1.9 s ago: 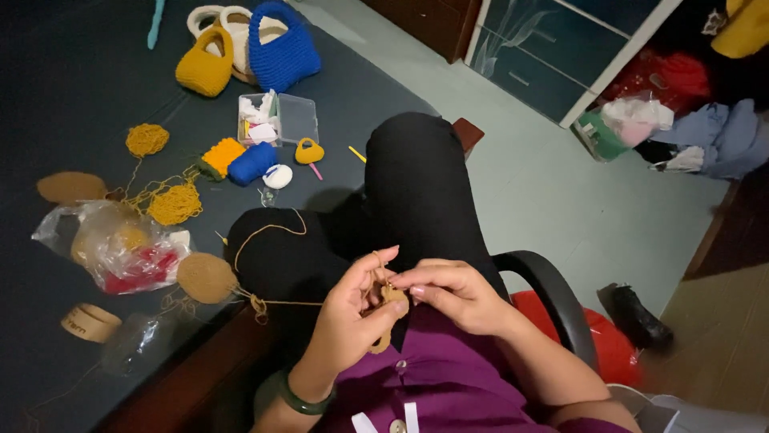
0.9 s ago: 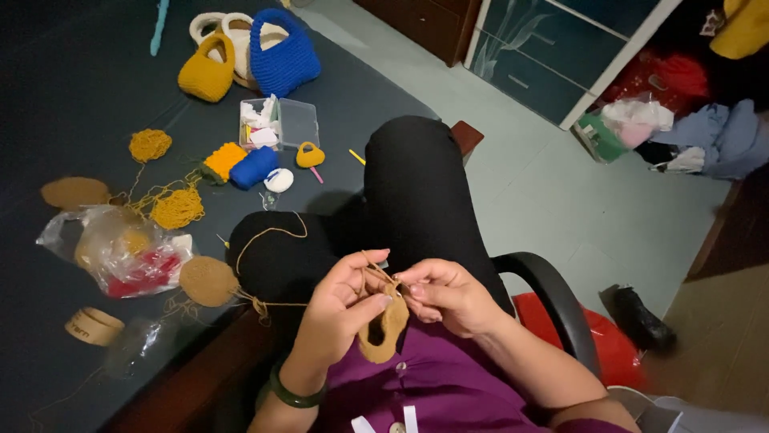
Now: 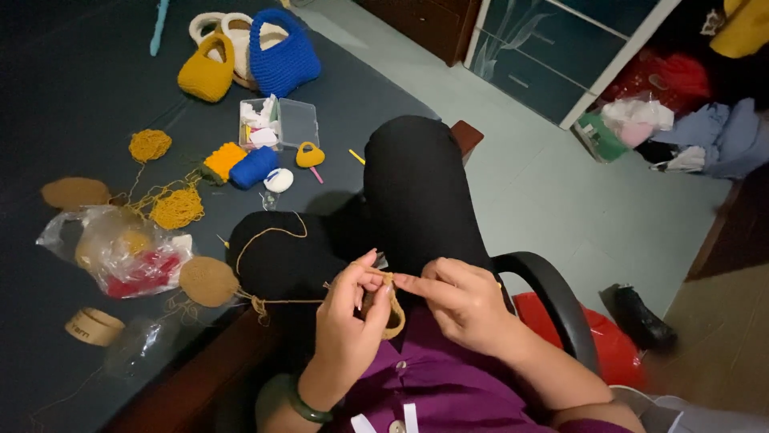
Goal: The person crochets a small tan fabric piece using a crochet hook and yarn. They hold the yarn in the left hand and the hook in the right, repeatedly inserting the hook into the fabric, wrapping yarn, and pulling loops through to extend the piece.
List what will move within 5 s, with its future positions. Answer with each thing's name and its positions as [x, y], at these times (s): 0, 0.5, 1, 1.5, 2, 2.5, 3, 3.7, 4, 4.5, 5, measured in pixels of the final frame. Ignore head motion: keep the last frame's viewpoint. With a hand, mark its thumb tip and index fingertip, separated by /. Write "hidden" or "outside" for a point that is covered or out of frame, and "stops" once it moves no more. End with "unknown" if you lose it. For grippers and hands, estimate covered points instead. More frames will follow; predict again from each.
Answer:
small tan crocheted piece: [393, 313] [405, 301] [403, 304] [405, 306] [402, 303] [399, 305] [379, 329] [393, 311] [397, 319] [394, 320] [381, 329]
left hand: [382, 290]/[373, 253] [390, 287]/[369, 249] [380, 288]/[370, 249] [385, 290]/[377, 259] [391, 283]/[374, 252] [379, 281]/[362, 243] [373, 286]/[370, 245] [399, 315]/[390, 246] [398, 293]/[392, 249] [393, 294]/[409, 264] [393, 300]/[393, 249]
right hand: [434, 280]/[398, 278] [420, 286]/[398, 277] [418, 290]/[396, 283] [417, 289]/[398, 286] [413, 287]/[403, 284] [408, 285]/[391, 274] [413, 290]/[384, 281] [420, 289]/[393, 282] [422, 286]/[394, 278] [410, 286]/[395, 285] [420, 282]/[424, 253]

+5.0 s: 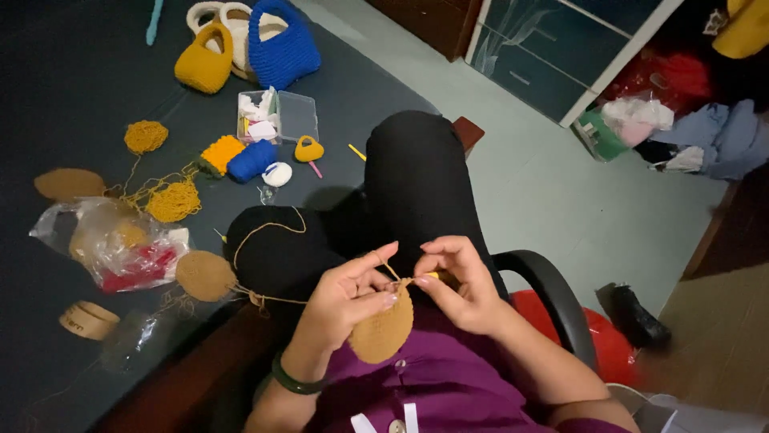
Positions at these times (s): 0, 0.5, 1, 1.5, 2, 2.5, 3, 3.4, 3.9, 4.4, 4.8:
small tan crocheted piece: [382, 327] [368, 341] [364, 343] [400, 307] [402, 259] [408, 311] [413, 320] [413, 314] [409, 254] [412, 249] [410, 264]
yellow-handled crochet hook: [425, 277] [427, 286] [433, 292] [410, 279] [405, 282] [408, 278] [409, 280] hidden hidden hidden hidden
left hand: [395, 298]/[394, 246] [390, 318]/[407, 271] [387, 328]/[416, 294] [394, 294]/[399, 255] [393, 284]/[401, 258] [393, 289]/[397, 256] [391, 290]/[392, 254] [388, 290]/[390, 262] [385, 282]/[378, 249] [388, 284]/[383, 247] [392, 290]/[385, 254]
right hand: [422, 280]/[427, 251] [428, 287]/[421, 256] [432, 289]/[422, 264] [423, 278]/[400, 270] [416, 283]/[398, 277] [414, 280]/[398, 275] [416, 283]/[404, 276] [430, 283]/[399, 283] [415, 282]/[396, 265] [417, 284]/[397, 277] [437, 279]/[403, 285]

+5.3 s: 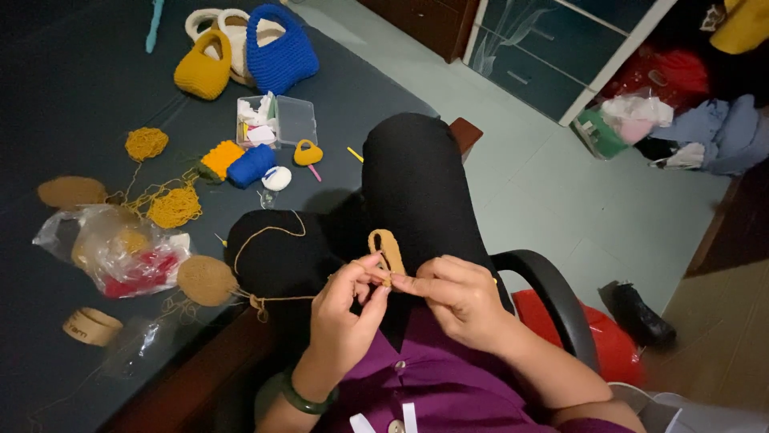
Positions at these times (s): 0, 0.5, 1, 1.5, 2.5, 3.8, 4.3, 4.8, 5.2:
small tan crocheted piece: [386, 255] [389, 253] [393, 251] [387, 259] [377, 332] [408, 317] [413, 294] [406, 304] [388, 307]
yellow-handled crochet hook: hidden hidden hidden hidden [405, 286] [417, 284] [420, 282] [427, 282] [416, 294]
left hand: [383, 287]/[379, 259] [387, 289]/[376, 254] [390, 286]/[368, 249] [378, 287]/[359, 245] [383, 292]/[374, 248] [400, 304]/[405, 283] [404, 294]/[406, 291] [398, 288]/[406, 267] [377, 280]/[388, 251]
right hand: [431, 279]/[394, 279] [411, 290]/[395, 285] [410, 285]/[407, 272] [410, 284]/[401, 281] [413, 287]/[404, 287] [422, 284]/[406, 275] [423, 275]/[413, 276] [401, 302]/[412, 270] [395, 304]/[401, 296]

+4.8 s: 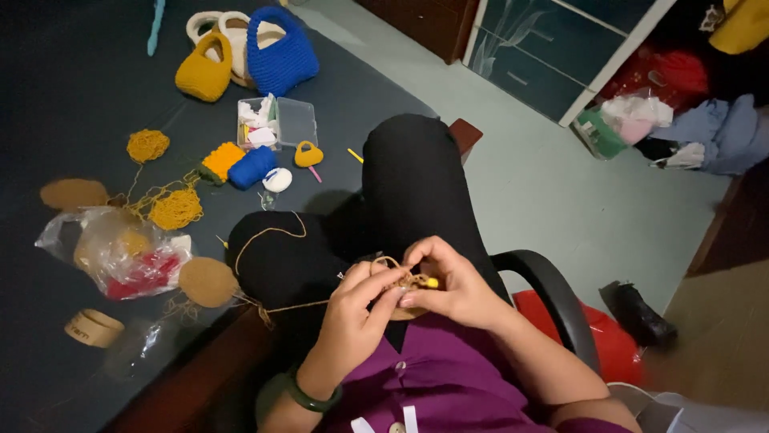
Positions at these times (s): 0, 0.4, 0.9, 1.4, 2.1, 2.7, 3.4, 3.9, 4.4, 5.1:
small tan crocheted piece: [406, 303] [388, 307] [404, 291] [372, 351] [396, 345] [422, 337] [449, 289] [410, 301] stops
yellow-handled crochet hook: [427, 281] [416, 293] [420, 292] [424, 285] [440, 281] [462, 286] [486, 292] [435, 285] [433, 285] [425, 285]
tan yarn strand: [298, 306] [292, 304] [298, 296] [285, 304] [292, 307] [300, 305] [321, 271] [320, 252] [338, 264] [287, 288]
left hand: [398, 287]/[405, 267] [376, 279]/[387, 251] [402, 295]/[402, 260] [386, 302]/[382, 238] [403, 309]/[414, 297] [421, 312]/[422, 321] [432, 248]/[443, 246] [266, 239]/[286, 228] [325, 252]/[314, 258] [393, 290]/[390, 254]
right hand: [401, 302]/[412, 269] [395, 303]/[400, 296] [420, 301]/[422, 278] [423, 289]/[431, 273] [424, 288]/[412, 267] [470, 256]/[471, 271] [447, 303]/[455, 258] [400, 310]/[398, 278] [404, 308]/[405, 290] [394, 307]/[402, 292]

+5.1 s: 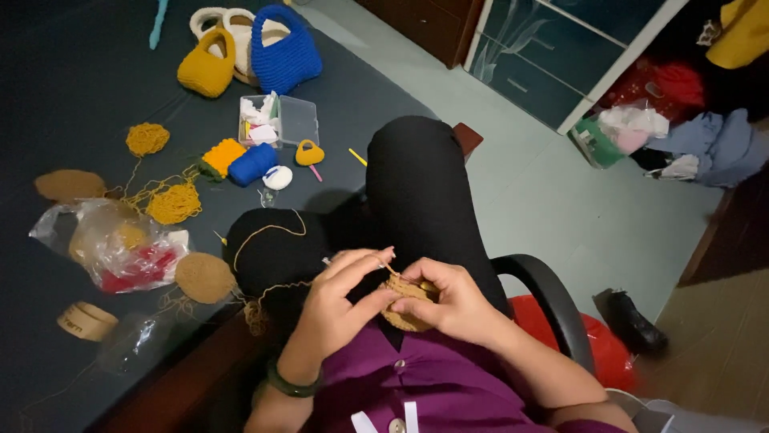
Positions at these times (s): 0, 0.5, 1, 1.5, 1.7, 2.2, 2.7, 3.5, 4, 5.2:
small tan crocheted piece: [407, 303] [392, 332] [394, 333] [399, 326] [402, 323] [404, 307] [406, 308] [409, 316] [396, 305] [400, 311]
yellow-handled crochet hook: [425, 285] [404, 290] [408, 281] [406, 282] hidden hidden hidden hidden hidden [410, 281]
tan yarn strand: [288, 285] [283, 303] [285, 302] [287, 301] [287, 302] [291, 301] [297, 300] [295, 305] stops
left hand: [394, 290]/[392, 254] [388, 293]/[398, 265] [388, 292]/[400, 268] [393, 293]/[396, 263] [388, 290]/[391, 258] [385, 285]/[386, 259] [388, 285]/[387, 270] [392, 289]/[360, 245] [377, 286]/[352, 241] [386, 292]/[409, 270]
right hand: [394, 307]/[402, 292] [413, 295]/[405, 295] [417, 285]/[397, 273] [418, 287]/[402, 277] [418, 286]/[398, 280] [433, 285]/[401, 278] [426, 287]/[402, 277] [416, 286]/[403, 280] [419, 281]/[393, 271] [415, 285]/[408, 276]

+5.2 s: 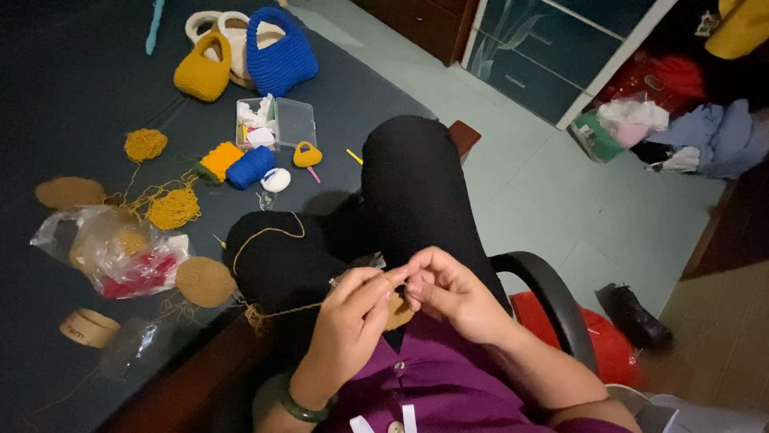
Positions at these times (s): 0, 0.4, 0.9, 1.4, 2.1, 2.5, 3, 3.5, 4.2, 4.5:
small tan crocheted piece: [398, 312] [384, 343] [367, 349] [397, 322] [394, 308] [394, 283] [395, 263] [396, 263] [393, 314] [397, 274]
yellow-handled crochet hook: [407, 281] [420, 285] [424, 285] [412, 287] hidden hidden hidden hidden [403, 287] hidden
left hand: [384, 293]/[406, 270] [386, 298]/[394, 256] [378, 302]/[399, 269] [386, 303]/[395, 267] [386, 294]/[378, 253] [391, 293]/[374, 255] [385, 290]/[376, 264] [390, 287]/[366, 246] [387, 293]/[388, 259] [395, 289]/[392, 253]
right hand: [412, 286]/[405, 277] [418, 287]/[424, 262] [422, 290]/[425, 262] [419, 293]/[407, 274] [423, 289]/[400, 285] [426, 286]/[398, 282] [408, 295]/[403, 291] [408, 290]/[396, 279] [412, 291]/[401, 286] [413, 284]/[414, 277]

